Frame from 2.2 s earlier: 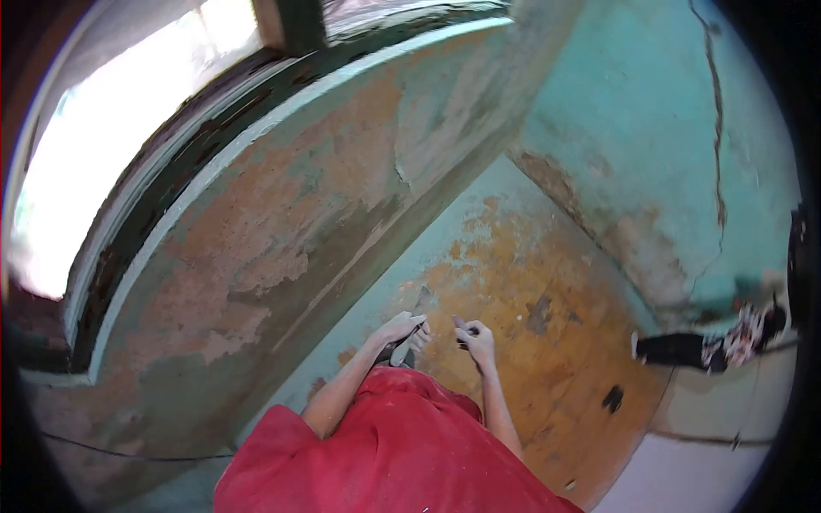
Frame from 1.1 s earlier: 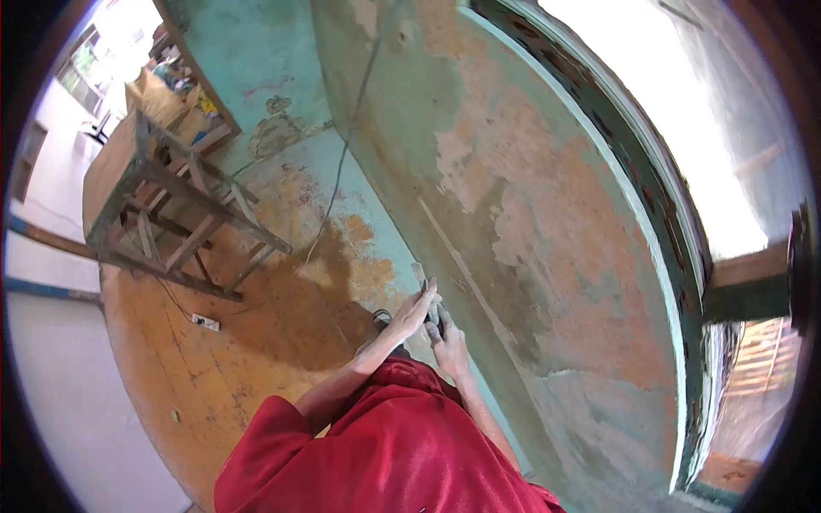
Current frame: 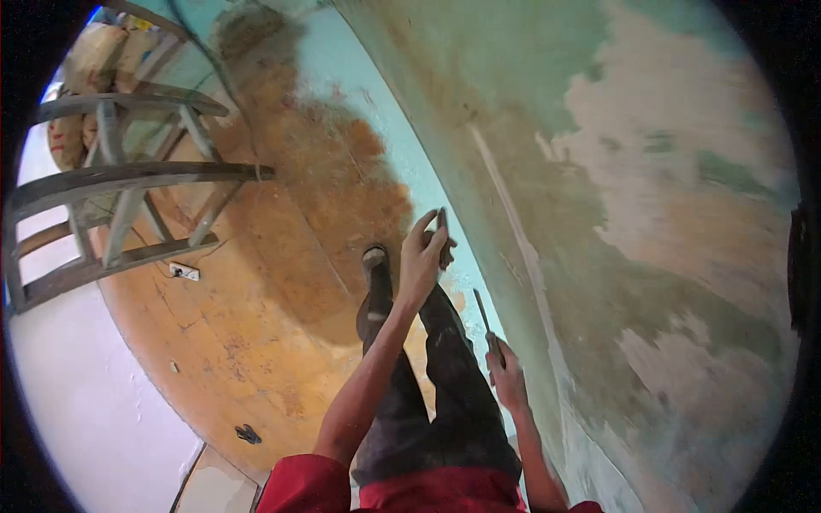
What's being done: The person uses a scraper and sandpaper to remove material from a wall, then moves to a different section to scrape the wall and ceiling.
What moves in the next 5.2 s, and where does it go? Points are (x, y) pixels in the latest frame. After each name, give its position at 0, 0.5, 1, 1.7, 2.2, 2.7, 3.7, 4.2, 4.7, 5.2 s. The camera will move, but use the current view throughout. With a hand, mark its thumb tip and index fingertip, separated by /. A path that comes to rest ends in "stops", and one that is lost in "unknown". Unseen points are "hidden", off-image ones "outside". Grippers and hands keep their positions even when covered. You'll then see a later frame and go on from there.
metal scraper: (490, 333) (472, 343) (479, 339) (467, 316) (472, 337) (473, 337) (472, 336) (470, 340) (472, 346) (472, 351)
folded sandpaper: (443, 224) (483, 157) (486, 157) (510, 208) (507, 196) (497, 173) (487, 157) (499, 183) (485, 152) (497, 176)
left hand: (443, 229)/(436, 213) (485, 165)/(478, 152) (485, 179)/(483, 157) (490, 201)/(492, 202) (488, 205)/(494, 199) (493, 191)/(495, 190) (485, 172)/(485, 166) (491, 182)/(492, 174) (482, 165)/(487, 157) (490, 170)/(491, 156)
right hand: (489, 354)/(490, 340) (470, 356)/(472, 348) (478, 350)/(480, 344) (476, 346)/(478, 339) (473, 349)/(475, 343) (475, 351)/(478, 341) (474, 350)/(477, 339) (472, 355)/(475, 344) (474, 362)/(478, 351) (474, 363)/(478, 351)

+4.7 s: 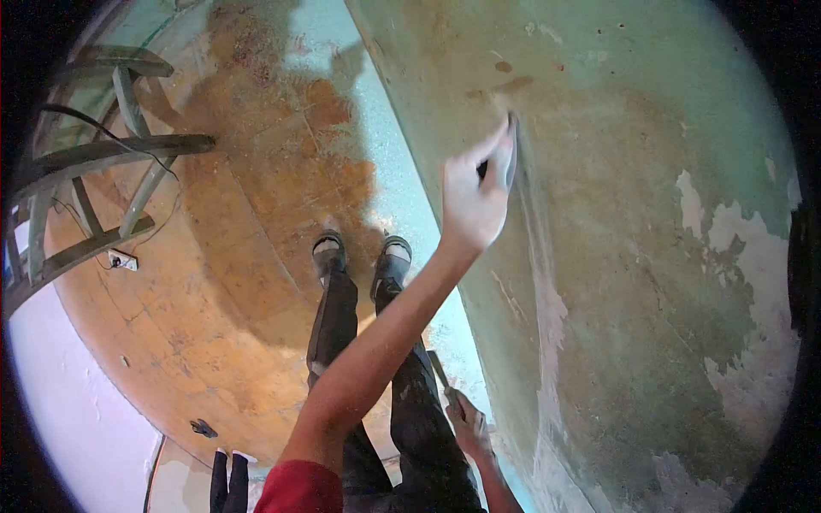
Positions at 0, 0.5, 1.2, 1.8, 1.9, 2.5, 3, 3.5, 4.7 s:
metal scraper: (446, 387) (446, 393) (448, 386) (445, 390) (449, 397) (453, 391) (458, 407) (459, 385) hidden
folded sandpaper: (512, 144) (527, 187) (514, 142) (520, 159) (530, 196) (518, 162) (539, 211) (529, 210) hidden
left hand: (505, 165)/(511, 151) (519, 175)/(520, 151) (509, 166)/(515, 149) (509, 222)/(508, 231) (517, 240)/(520, 235) (516, 212)/(514, 216) (531, 249)/(538, 213) (513, 227)/(519, 204) (186, 429)/(185, 415)

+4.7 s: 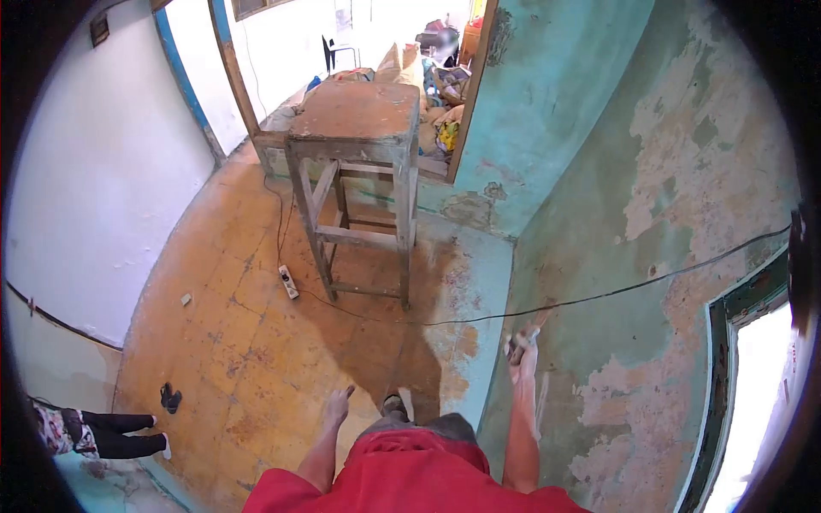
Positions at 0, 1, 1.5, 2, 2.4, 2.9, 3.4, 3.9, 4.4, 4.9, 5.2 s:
metal scraper: (523, 339) (533, 269) (500, 237) (497, 262) (514, 328) (558, 398) (568, 368) (559, 380) (542, 352) (524, 312) (521, 305)
folded sandpaper: (512, 346) (525, 289) (494, 261) (481, 279) (498, 331) (537, 402) (565, 357) (544, 372) (550, 345) (516, 320) (519, 321)
black power cable: (564, 304) (584, 231) (464, 15) (429, 24) (512, 108) (524, 37) (524, 37) hidden hidden hidden hidden
left hand: (347, 394)/(352, 390) (440, 233)/(444, 219) (273, 68)/(284, 75) (291, 45)/(303, 51) (339, 77)/(355, 89) (340, 132)/(347, 139) (574, 354)/(561, 358) (554, 377)/(539, 376) (544, 348)/(530, 344) (528, 313)/(522, 303) (526, 311)/(517, 300)
right hand: (519, 337)/(524, 325) (517, 283)/(515, 259) (488, 256)/(482, 233) (479, 276)/(482, 258) (495, 332)/(502, 321) (540, 397)/(547, 390) (554, 366)/(557, 366) (547, 363)/(542, 367) (552, 339)/(554, 360) (522, 321)/(523, 323) (521, 324)/(518, 333)

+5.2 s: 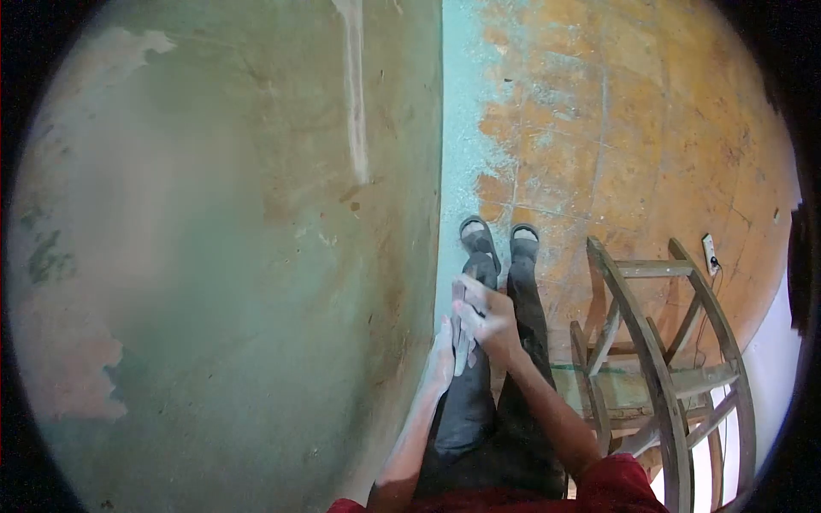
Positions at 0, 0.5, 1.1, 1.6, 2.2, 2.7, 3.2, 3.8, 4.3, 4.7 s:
metal scraper: (459, 327) (454, 326) (446, 330) (446, 323) (445, 326) (445, 306) hidden hidden hidden (448, 337)
folded sandpaper: (470, 305) (369, 74) (361, 92) (355, 79) (357, 99) (365, 200) (353, 116) (361, 120) (369, 209) (376, 271)
left hand: (444, 317)/(468, 336) (453, 334)/(462, 349) (460, 335)/(462, 347) (460, 337)/(464, 344) (453, 339)/(454, 346) (452, 333)/(456, 341) (456, 331)/(456, 330) (457, 339)/(461, 337) (457, 344)/(457, 344) (455, 346)/(459, 347)
right hand: (461, 297)/(462, 269) (366, 65)/(370, 55) (362, 99)/(368, 80) (341, 112)/(378, 62) (334, 160)/(367, 97) (334, 219)/(371, 148) (331, 249)/(361, 167) (332, 201)/(371, 130) unknown

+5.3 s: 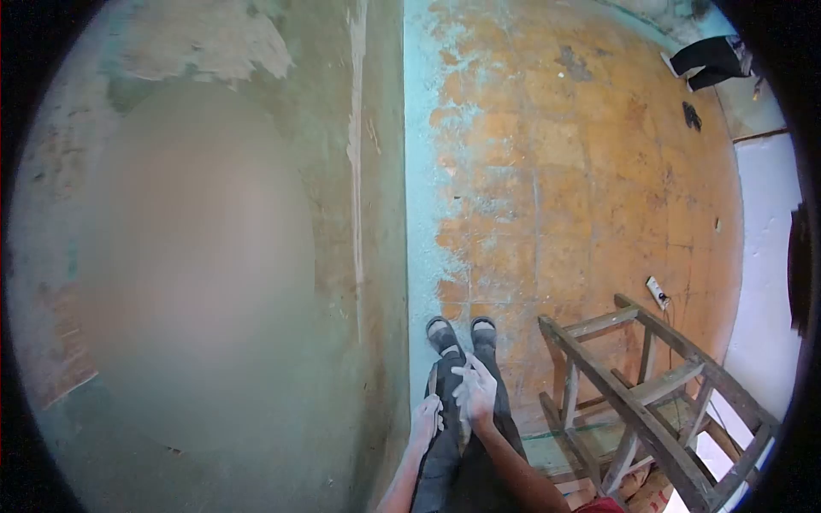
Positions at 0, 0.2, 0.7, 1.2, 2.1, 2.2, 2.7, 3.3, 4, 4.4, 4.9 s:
metal scraper: (432, 391) (454, 389) (510, 313) (530, 106) outside outside (407, 102) (425, 130) (439, 102) (438, 87) (434, 100)
folded sandpaper: (467, 374) (495, 389) (554, 293) (534, 59) outside (396, 8) (461, 295) (366, 297) (358, 291) (356, 291) (355, 257)
left hand: (435, 397)/(442, 409) (450, 390)/(457, 406) (518, 321)/(520, 337) (557, 110)/(547, 133) outside outside (453, 287)/(447, 284) (370, 288)/(367, 295) (365, 270)/(358, 283) (366, 268)/(359, 281) (369, 247)/(361, 257)
right hand: (466, 371)/(468, 356) (499, 381)/(494, 368) (565, 280)/(553, 263) (533, 51)/(518, 44) outside/(393, 7) (389, 3)/(393, 29) (418, 112)/(429, 132) (431, 140)/(443, 129) (432, 131)/(440, 118) (437, 119)/(444, 111) (433, 124)/(435, 121)

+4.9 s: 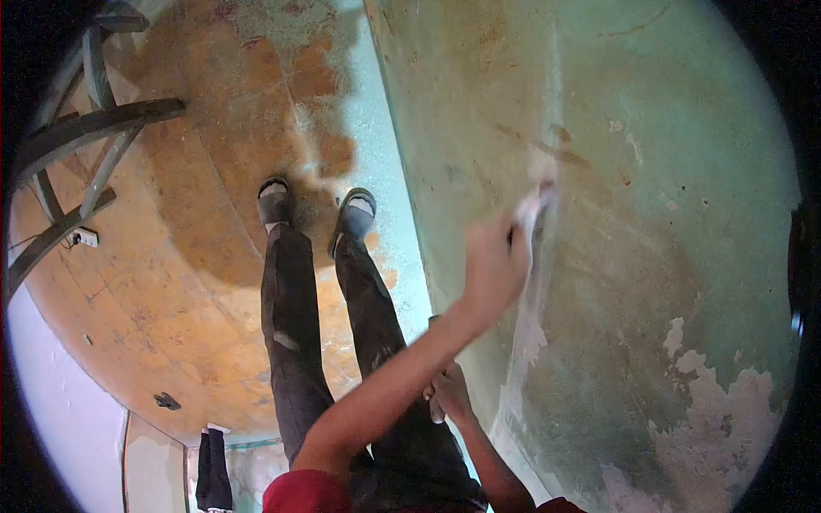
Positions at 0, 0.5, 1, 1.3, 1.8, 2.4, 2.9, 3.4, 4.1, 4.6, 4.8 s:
metal scraper: (436, 398) (502, 314) (544, 271) (553, 249) (558, 173) (485, 259) (475, 268) (492, 269) (469, 301) (454, 293) (454, 323)
folded sandpaper: (544, 200) (451, 223) (543, 286) (552, 269) (557, 193) (442, 222) (430, 236) (473, 238) (521, 140) (549, 202) (545, 114)
left hand: (520, 218)/(528, 194) (466, 235)/(450, 249) (545, 296)/(552, 268) (548, 273)/(557, 238) (544, 225)/(535, 213) (457, 230)/(464, 222) (435, 231)/(439, 226) (470, 232)/(472, 234) (524, 145)/(509, 130) (545, 192)/(537, 167) (533, 147)/(530, 115)
right hand: (428, 365)/(425, 365) (486, 325)/(492, 303) (498, 312)/(510, 286) (498, 303)/(507, 274) (494, 253)/(502, 226) (454, 263)/(467, 240) (435, 275)/(456, 239) (475, 269)/(468, 249) (449, 310)/(454, 284) (432, 324)/(446, 295) (432, 318)/(434, 303)

